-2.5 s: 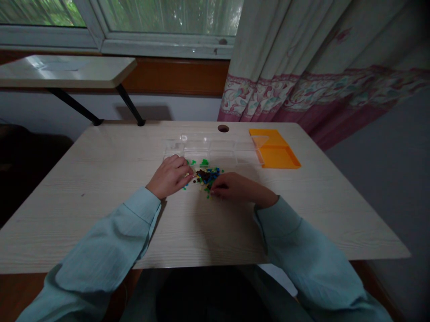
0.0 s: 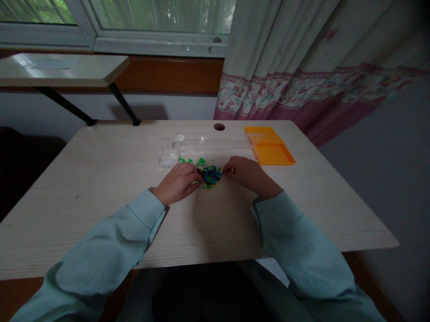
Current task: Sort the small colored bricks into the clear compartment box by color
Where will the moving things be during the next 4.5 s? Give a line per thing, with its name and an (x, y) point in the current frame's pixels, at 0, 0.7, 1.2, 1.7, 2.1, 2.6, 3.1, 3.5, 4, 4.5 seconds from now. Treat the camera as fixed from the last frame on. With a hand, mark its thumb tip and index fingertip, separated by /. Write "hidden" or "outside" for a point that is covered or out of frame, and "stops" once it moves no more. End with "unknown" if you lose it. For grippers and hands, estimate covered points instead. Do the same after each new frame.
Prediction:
small green brick: hidden hidden (215, 164) (203, 160) (203, 160) hidden hidden hidden hidden hidden
left hand: (202, 184)/(201, 183) (206, 186)/(203, 186) (186, 160)/(184, 161) (182, 156)/(181, 157) (181, 156)/(182, 156) (184, 163)/(187, 160) (190, 182)/(191, 177) (180, 185)/(181, 184) (184, 185)/(184, 187) (195, 182)/(193, 181)
right hand: (227, 172)/(224, 173) (226, 170)/(225, 172) (219, 164)/(217, 166) (206, 161)/(204, 161) (206, 160)/(204, 161) (208, 159)/(205, 157) (211, 163)/(208, 163) (215, 171)/(211, 171) (216, 170)/(214, 171) (213, 178)/(210, 179)

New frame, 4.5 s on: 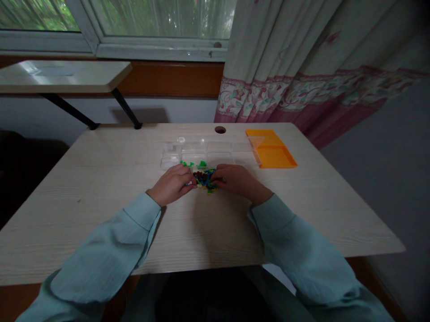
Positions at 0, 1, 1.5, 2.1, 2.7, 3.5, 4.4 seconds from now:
left hand: (197, 186)/(195, 185) (183, 164)/(182, 163) (184, 163)/(183, 163) (191, 173)/(192, 171) (198, 186)/(196, 180) (197, 185)/(196, 180) (197, 182)/(197, 180)
right hand: (214, 182)/(211, 183) (208, 162)/(207, 162) (209, 161)/(208, 162) (211, 162)/(210, 163) (210, 171)/(209, 171) (214, 185)/(212, 184) (212, 166)/(211, 167)

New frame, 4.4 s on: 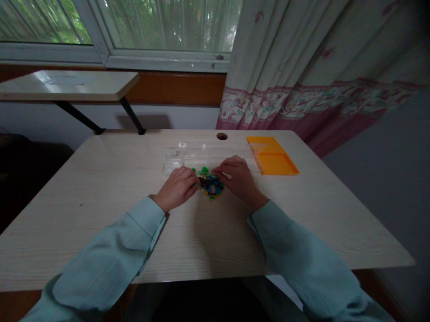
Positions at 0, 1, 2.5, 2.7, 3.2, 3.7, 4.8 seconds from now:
left hand: (199, 187)/(199, 185) (189, 170)/(188, 169) (198, 186)/(195, 181) (197, 186)/(196, 182) (198, 184)/(195, 183) (197, 180)/(195, 179) (188, 168)/(186, 169)
right hand: (214, 172)/(213, 173) (211, 167)/(208, 164) (211, 168)/(208, 167) (211, 168)/(208, 167) (222, 171)/(220, 172) (226, 182)/(222, 184) (208, 170)/(208, 170)

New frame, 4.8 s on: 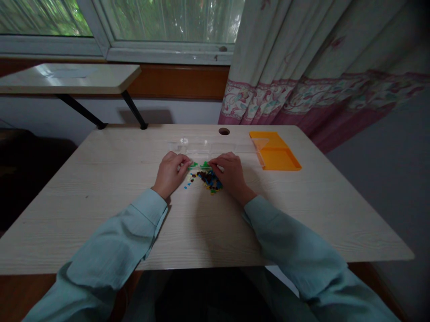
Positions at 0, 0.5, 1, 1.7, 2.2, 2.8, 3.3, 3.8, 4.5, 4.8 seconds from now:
small green brick: (213, 191) (213, 191) (213, 191) (213, 191) (213, 191) (213, 191) (212, 191) (211, 185) (211, 161) (209, 162)
left hand: (190, 162)/(188, 164) (188, 161)/(191, 154) (189, 162)/(193, 158) (197, 185)/(194, 176) (195, 182)/(193, 177) (196, 180)/(193, 178) (195, 175)/(194, 174) (191, 168)/(191, 168) (187, 161)/(186, 161) (186, 161)/(186, 161)
right hand: (210, 164)/(210, 165) (210, 162)/(210, 163) (211, 161)/(209, 160) (213, 162)/(211, 161) (216, 161)/(213, 161) (217, 190)/(215, 190) (216, 191)/(214, 193) (215, 187)/(213, 189) (213, 161)/(213, 161) (211, 163)/(210, 162)

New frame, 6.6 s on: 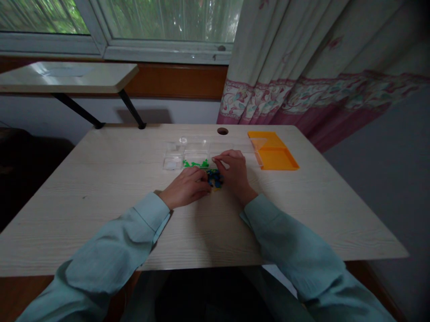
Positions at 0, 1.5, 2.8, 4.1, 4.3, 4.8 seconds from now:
left hand: (209, 193)/(211, 191) (185, 161)/(184, 161) (186, 160)/(186, 159) (204, 184)/(213, 177) (205, 186)/(212, 177) (203, 183)/(207, 176)
right hand: (215, 160)/(213, 160) (226, 172)/(225, 173) (210, 161)/(208, 161) (216, 172)/(213, 171) (217, 175)/(214, 174) (217, 176)/(216, 175)

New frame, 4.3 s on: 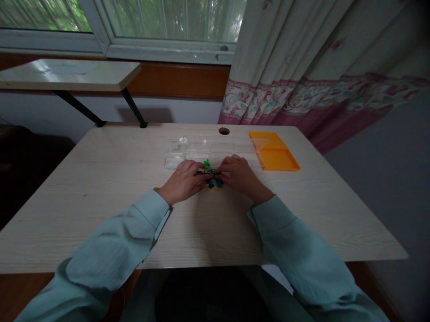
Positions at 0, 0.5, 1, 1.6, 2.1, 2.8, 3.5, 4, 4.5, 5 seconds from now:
small green brick: hidden hidden hidden (219, 164) (221, 161) (221, 161) (210, 159) stops
left hand: (206, 186)/(213, 177) (205, 182)/(208, 176) (204, 181)/(207, 176) (224, 191)/(223, 184) (221, 188)/(221, 184) (223, 188)/(220, 184) (217, 174)/(213, 173) (188, 159)/(188, 155) stops
right hand: (218, 175)/(215, 174) (219, 176)/(217, 175) (218, 178)/(217, 179) (222, 163)/(222, 165) (223, 160)/(224, 163) (223, 160)/(224, 163) (214, 160)/(213, 161) stops

